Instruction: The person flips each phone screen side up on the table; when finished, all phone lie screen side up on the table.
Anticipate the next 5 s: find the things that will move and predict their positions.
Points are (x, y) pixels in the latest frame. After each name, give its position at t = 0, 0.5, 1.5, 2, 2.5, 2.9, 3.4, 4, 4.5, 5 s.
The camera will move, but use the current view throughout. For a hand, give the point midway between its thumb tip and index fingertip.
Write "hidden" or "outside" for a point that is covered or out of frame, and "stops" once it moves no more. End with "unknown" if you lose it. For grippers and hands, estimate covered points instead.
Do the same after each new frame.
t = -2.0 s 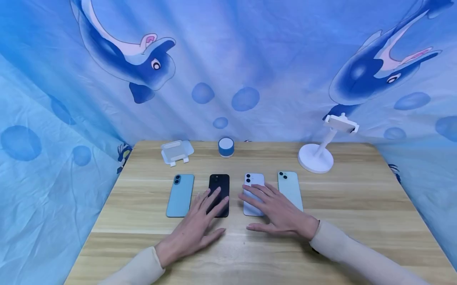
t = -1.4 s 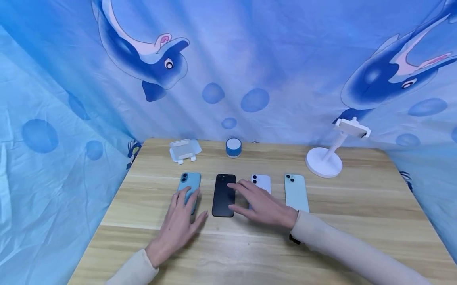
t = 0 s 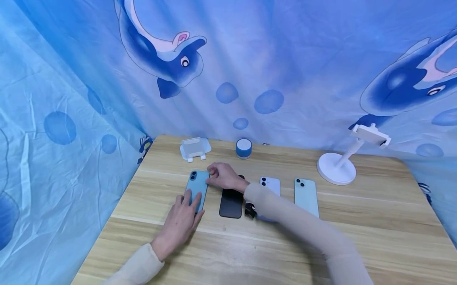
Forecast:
left hand: (197, 203) (198, 203) (192, 200) (188, 199) (187, 197) (184, 194) (179, 200) (177, 202) (180, 202) (182, 202)
right hand: (202, 175) (199, 178) (196, 176) (198, 175) (195, 180) (194, 180) (194, 182) (194, 182) stops

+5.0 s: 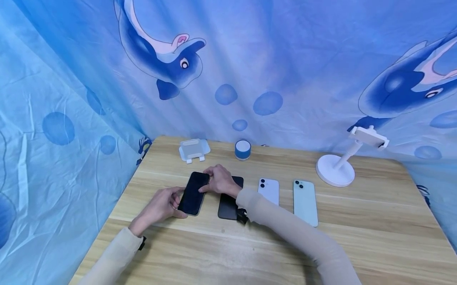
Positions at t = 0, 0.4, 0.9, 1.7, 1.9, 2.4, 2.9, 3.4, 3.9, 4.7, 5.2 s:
left hand: (181, 203) (181, 203) (183, 201) (224, 209) (229, 210) (234, 211) (236, 212) (236, 210) (236, 210) (236, 209) (233, 207)
right hand: (196, 182) (198, 181) (212, 175) (238, 179) (237, 181) (235, 183) stops

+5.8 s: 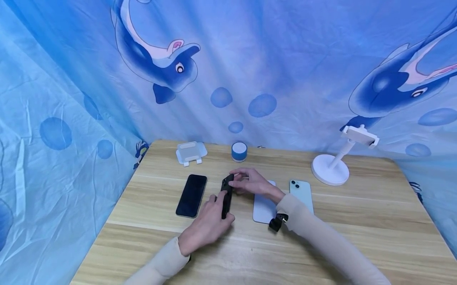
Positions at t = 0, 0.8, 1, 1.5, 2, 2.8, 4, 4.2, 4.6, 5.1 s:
left hand: (224, 204) (221, 201) (219, 200) (214, 199) (209, 205) (207, 211) (214, 209) (214, 208) (216, 206) (231, 203)
right hand: (226, 179) (225, 184) (224, 187) (223, 188) (222, 189) (222, 190) (227, 187) (227, 186) (229, 185) (241, 184)

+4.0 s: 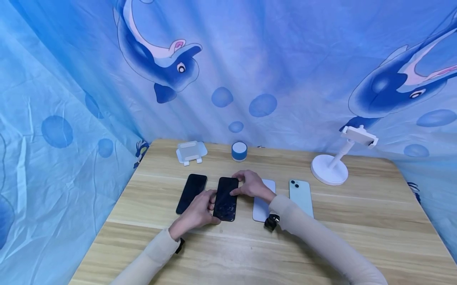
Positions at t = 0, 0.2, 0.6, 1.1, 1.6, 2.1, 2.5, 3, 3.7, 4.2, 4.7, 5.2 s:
left hand: (214, 209) (214, 208) (217, 205) (231, 202) (248, 208) (261, 213) (266, 214) (271, 215) (272, 216) (272, 215) (272, 214) (268, 208)
right hand: (227, 186) (227, 186) (229, 184) (241, 184) (253, 186) (262, 186) (266, 186) (267, 186) (266, 186) (265, 186) (266, 186) (266, 182)

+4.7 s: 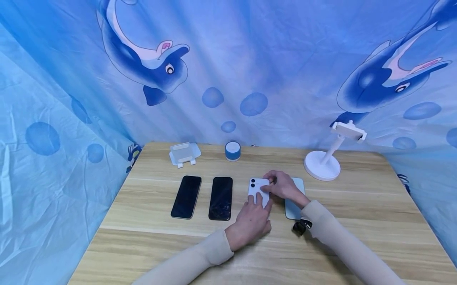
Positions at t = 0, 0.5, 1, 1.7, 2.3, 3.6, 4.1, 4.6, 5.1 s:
left hand: (267, 212) (262, 207) (257, 204) (255, 199) (244, 201) (243, 206) stops

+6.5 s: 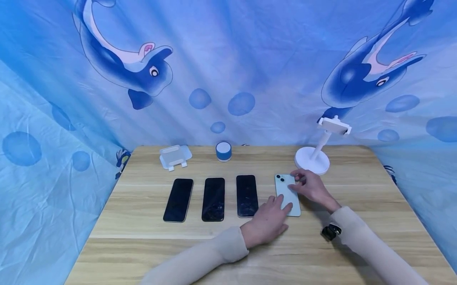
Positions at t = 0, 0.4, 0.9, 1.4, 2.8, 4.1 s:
left hand: (288, 218) (293, 217) (291, 217) (292, 211) (292, 212) (288, 200)

